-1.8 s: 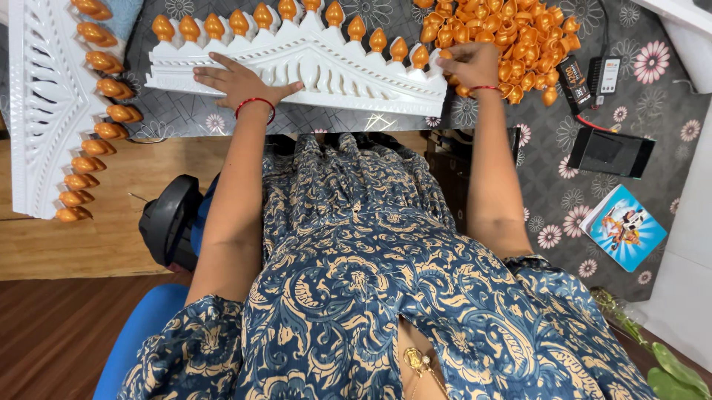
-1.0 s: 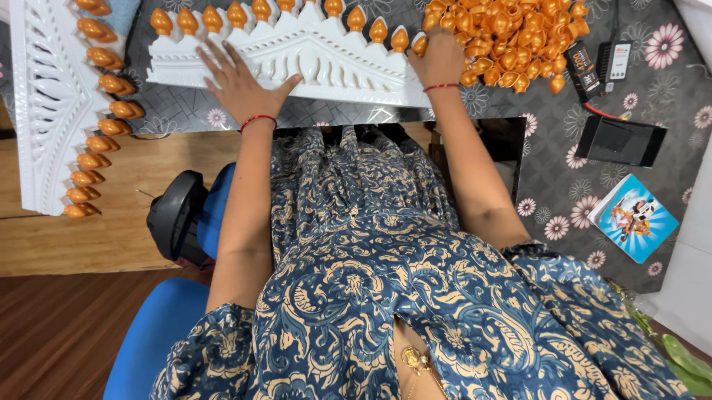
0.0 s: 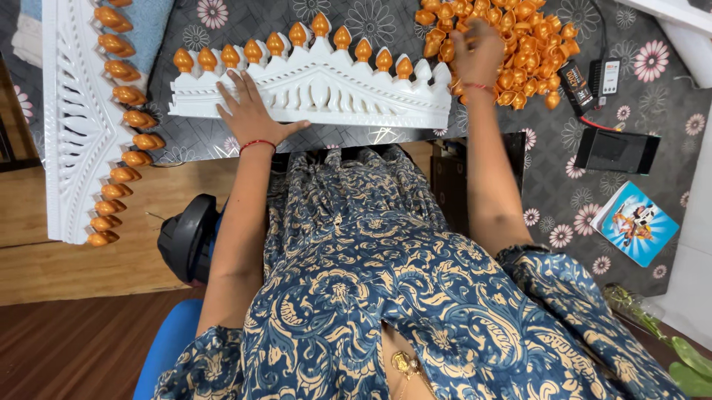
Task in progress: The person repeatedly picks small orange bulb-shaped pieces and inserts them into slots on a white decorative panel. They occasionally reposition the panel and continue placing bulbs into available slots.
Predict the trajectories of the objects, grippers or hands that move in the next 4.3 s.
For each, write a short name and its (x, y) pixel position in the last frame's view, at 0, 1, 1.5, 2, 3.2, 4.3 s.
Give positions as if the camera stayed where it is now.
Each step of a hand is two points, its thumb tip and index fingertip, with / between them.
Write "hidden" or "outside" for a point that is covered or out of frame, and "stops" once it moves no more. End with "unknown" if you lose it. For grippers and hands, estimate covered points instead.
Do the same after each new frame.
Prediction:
orange bulb piece: (404, 68) (430, 51) hidden hidden hidden hidden
orange bulb piece: (363, 50) (363, 50) (363, 50) (363, 50) (363, 50) (374, 34)
left hand: (308, 126)/(239, 73) (309, 128)/(244, 71) (309, 122)/(247, 67) (311, 109)/(258, 60) (309, 108)/(254, 59) (311, 99)/(258, 47)
right hand: (447, 38)/(464, 27) (427, 49)/(432, 45) (449, 25)/(463, 18) (388, 54)/(408, 39) (379, 49)/(393, 27) (387, 16)/outside

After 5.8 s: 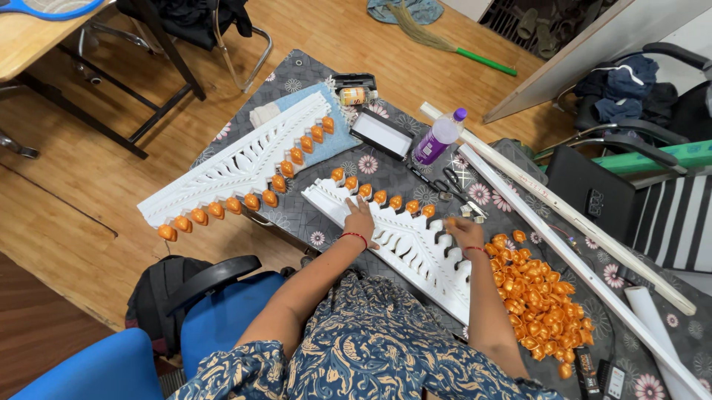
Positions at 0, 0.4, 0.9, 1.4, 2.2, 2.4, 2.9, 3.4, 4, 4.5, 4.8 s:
left hand: (375, 251)/(365, 200) (372, 252)/(361, 201) (375, 251)/(364, 200) (374, 250)/(369, 210) (356, 189)/(350, 178) (353, 188)/(349, 174) (344, 180)/(339, 178) (344, 183)/(335, 173) (362, 216)/(377, 192) (357, 243)/(387, 221) (360, 243)/(388, 221)
right hand: (444, 219)/(448, 218) (485, 248)/(504, 252) (420, 203)/(434, 204) (420, 204)/(430, 198) (417, 208)/(426, 201) (405, 203)/(415, 198) stops

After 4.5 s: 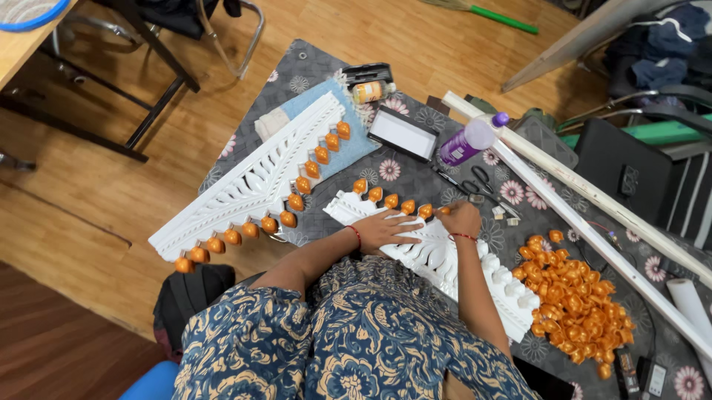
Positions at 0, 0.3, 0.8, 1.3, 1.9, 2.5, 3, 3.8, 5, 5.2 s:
left hand: (388, 263)/(420, 241) (391, 263)/(421, 240) (387, 258)/(408, 236) (378, 257)/(393, 236) (375, 261)/(390, 239) (375, 214)/(376, 204) (387, 199)/(386, 200) (403, 181)/(398, 177) (398, 211)/(393, 218) (399, 210)/(393, 219)
right hand: (434, 212)/(448, 212) (440, 212)/(450, 208) (509, 247)/(527, 253) (417, 215)/(428, 210) (409, 212)/(418, 211) (522, 268)/(542, 267) (399, 219)/(402, 206) (396, 203)/(408, 196) stops

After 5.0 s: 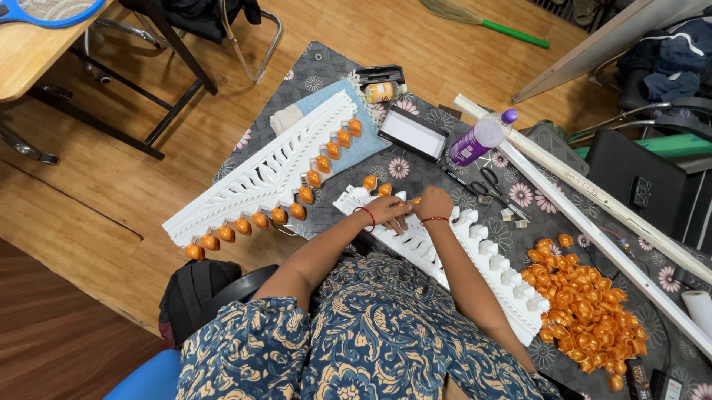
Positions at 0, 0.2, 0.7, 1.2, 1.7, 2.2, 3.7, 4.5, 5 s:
orange bulb piece: (416, 201) (414, 201) (418, 202) (439, 204) (428, 240) hidden hidden hidden hidden
orange bulb piece: hidden hidden hidden (407, 203) (422, 234) hidden hidden hidden hidden
orange bulb piece: (385, 190) (385, 190) (385, 190) (385, 190) (385, 190) (385, 190) hidden (448, 251) hidden
left hand: (410, 207)/(404, 215) (411, 206)/(405, 216) (413, 204)/(411, 217) (419, 217)/(416, 204) (428, 216)/(435, 220) (378, 162)/(381, 160) (393, 172)/(392, 173) (397, 180)/(395, 174) (363, 198)/(347, 186)
right hand: (407, 202)/(426, 197) (406, 200)/(424, 196) (408, 203)/(426, 203) (434, 199)/(433, 194) (436, 223)/(421, 221) (512, 267)/(526, 257) (407, 241)/(414, 216) (449, 237)/(442, 239) (396, 236)/(414, 210)

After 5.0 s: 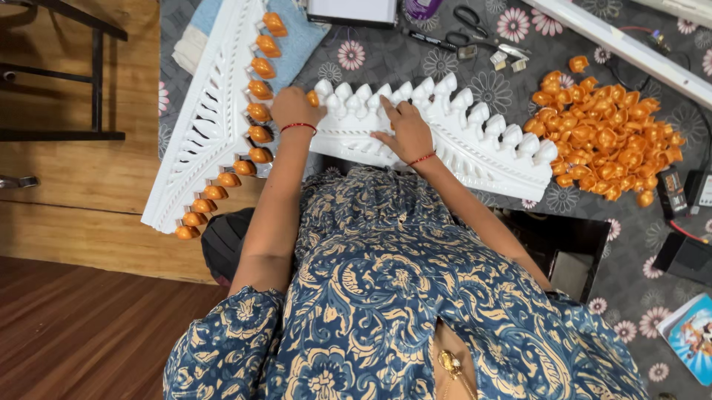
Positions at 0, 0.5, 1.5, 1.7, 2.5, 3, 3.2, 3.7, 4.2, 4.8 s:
white carved decorative panel: (432, 139) (432, 139) (425, 137) (418, 139) (416, 140) (440, 132) (442, 130) (441, 134) (438, 130) (432, 138)
white carved panel with orange bulbs: (209, 114) (209, 114) (209, 114) (209, 114) (209, 114) (209, 114) (209, 114) (214, 112) (209, 136) (170, 65)
orange bulb piece: (313, 99) (319, 86) (459, 124) hidden hidden hidden hidden hidden hidden hidden
left hand: (324, 105)/(301, 97) (329, 93)/(309, 88) (412, 126)/(416, 88) (342, 114)/(330, 81) (312, 122)/(297, 105) (286, 107)/(275, 100) (236, 98)/(188, 88) (233, 132)/(182, 111) (220, 111)/(190, 117) (155, 115)/(147, 86)
right hand: (373, 136)/(383, 97) (377, 128)/(392, 91) (471, 105)/(461, 105) (536, 126)/(550, 120) (534, 163)/(558, 157) (543, 154)/(560, 146) (546, 152)/(569, 145) (548, 154)/(572, 149) (560, 143)/(585, 139) (446, 121)/(457, 91)

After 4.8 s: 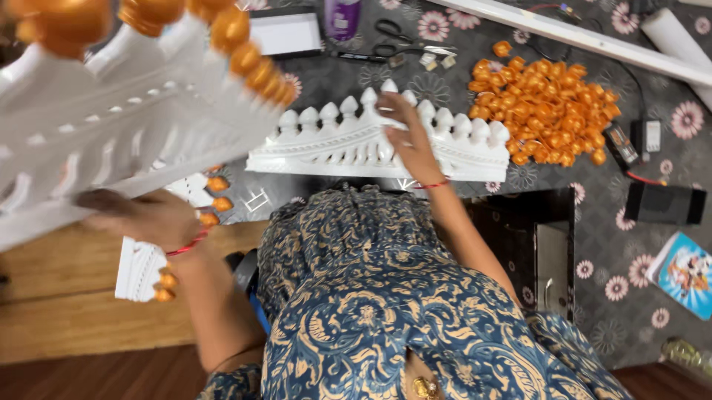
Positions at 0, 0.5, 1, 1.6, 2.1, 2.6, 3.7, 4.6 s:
white carved panel with orange bulbs: (100, 133) (311, 130) (380, 150) (376, 149) (379, 148) (375, 143) stops
orange bulb piece: hidden hidden (489, 136) (489, 136) (489, 136) (489, 136) (489, 136) (515, 112)
left hand: (85, 188)/(74, 160) (304, 172)/(296, 128) (251, 149)/(247, 145) (253, 165)/(241, 157) (305, 165)/(277, 123) (330, 160)/(359, 141) (366, 183)/(363, 142) (376, 183)/(363, 140)
right hand: (389, 127)/(393, 96) (478, 133)/(462, 129) (512, 168)/(507, 170) (496, 158)/(510, 163) (498, 141)/(513, 136) (492, 138)/(508, 135) (493, 122)/(505, 121) (504, 117)/(508, 112)

